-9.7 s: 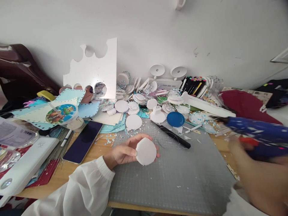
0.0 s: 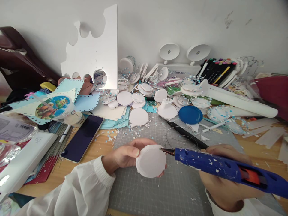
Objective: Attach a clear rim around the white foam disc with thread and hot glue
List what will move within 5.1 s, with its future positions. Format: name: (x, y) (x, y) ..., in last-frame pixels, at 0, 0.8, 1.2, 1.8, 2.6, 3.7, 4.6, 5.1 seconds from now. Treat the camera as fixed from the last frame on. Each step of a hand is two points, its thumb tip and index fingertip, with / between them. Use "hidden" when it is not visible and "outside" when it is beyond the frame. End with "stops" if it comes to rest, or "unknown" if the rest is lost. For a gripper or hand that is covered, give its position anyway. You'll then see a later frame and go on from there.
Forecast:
white foam disc: (151, 161) (147, 148) (147, 142) (145, 142) (147, 158) (159, 153) (161, 157) (160, 158)
blue hot glue gun: (229, 169) (247, 163) (260, 163) (276, 162) stops
thin clear plastic rim strip: (179, 137) (179, 137) (179, 137) (179, 137) (202, 136) (204, 155) (177, 168) (171, 162)
left hand: (138, 153)/(164, 153) (134, 138)/(157, 141) (134, 132)/(153, 135) (133, 130)/(154, 137) (134, 142)/(163, 152) (151, 156)/(157, 138) (153, 163)/(161, 141) (153, 166)/(161, 143)
right hand: (197, 151)/(206, 155) (213, 152)/(221, 160) unknown

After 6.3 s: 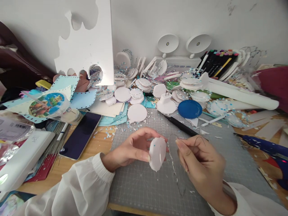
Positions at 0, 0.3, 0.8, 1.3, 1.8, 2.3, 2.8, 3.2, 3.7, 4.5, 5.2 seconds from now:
white foam disc: (158, 154) (158, 154) (159, 155) (158, 157) (153, 150) (151, 149) (151, 150) (152, 152) (153, 154) (149, 163) (150, 163)
thin clear plastic rim strip: (172, 159) (166, 156) (164, 153) (162, 153) (171, 165) (170, 168) (165, 163) (165, 168) (165, 171) (160, 179) (161, 178)
left hand: (150, 162)/(158, 138) (151, 162)/(158, 138) (151, 164)/(157, 138) (150, 152)/(157, 140) (147, 138)/(152, 134) (144, 132)/(151, 133) (145, 130)/(153, 135) (147, 131)/(147, 139) (148, 133)/(151, 140) (149, 136)/(157, 149) (151, 138)/(155, 148)
right hand: (177, 141)/(180, 151) (174, 143)/(177, 154) (172, 143)/(174, 153) (172, 142)/(173, 147) (179, 139)/(173, 139) (168, 166)/(165, 152) (168, 165)/(160, 171) (166, 162)/(157, 175) (168, 163)/(155, 176) (172, 167)/(160, 181) (170, 170)/(168, 182)

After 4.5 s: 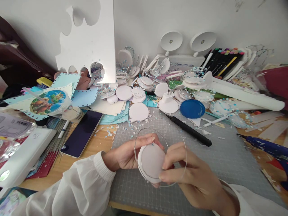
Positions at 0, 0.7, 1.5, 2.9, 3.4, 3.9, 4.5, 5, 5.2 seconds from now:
white foam disc: (152, 163) (152, 162) (154, 161) (153, 181) (154, 153) (152, 149) (150, 149) (153, 158) (153, 161)
thin clear plastic rim strip: (163, 179) (164, 178) (171, 156) (165, 168) (167, 169) (163, 172) (162, 175) (162, 184) (162, 187)
left hand: (152, 136)/(159, 148) (154, 137)/(158, 147) (151, 140)/(159, 144) (160, 179)/(150, 175) (150, 147)/(153, 153) (149, 148)/(146, 155) (145, 149)/(144, 154) (150, 158)/(148, 163) (151, 160)/(149, 166)
right hand: (175, 167)/(163, 181) (174, 170)/(171, 182) (167, 149)/(164, 149) (164, 175)/(172, 177) (165, 147)/(170, 160) (175, 139)/(168, 154) (174, 144)/(170, 151) (169, 144)/(172, 157) (173, 143)/(171, 155)

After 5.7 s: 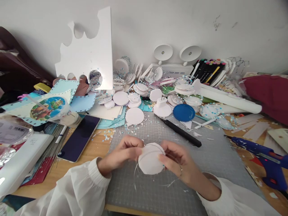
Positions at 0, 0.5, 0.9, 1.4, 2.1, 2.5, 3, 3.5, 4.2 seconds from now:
white foam disc: (152, 159) (157, 155) (155, 156) (150, 160) (148, 168) (151, 165) (156, 162) (154, 165) (149, 165)
thin clear plastic rim strip: (160, 159) (166, 153) (165, 156) (161, 186) (160, 180) (163, 156) (165, 154) (164, 157) (161, 166)
left hand: (144, 151)/(137, 162) (145, 154)/(137, 161) (147, 151)/(136, 158) (144, 152)/(132, 158) (143, 157)/(131, 160) (148, 155)/(135, 160) (150, 162)/(138, 165) (147, 160)/(135, 166) (143, 157)/(134, 162)
right hand: (157, 155)/(163, 162) (161, 155)/(167, 162) (160, 154)/(166, 161) (168, 138)/(165, 143) (162, 145)/(161, 151) (156, 150)/(160, 161) (160, 148)/(166, 161) (162, 147)/(168, 165) (156, 162)/(166, 177)

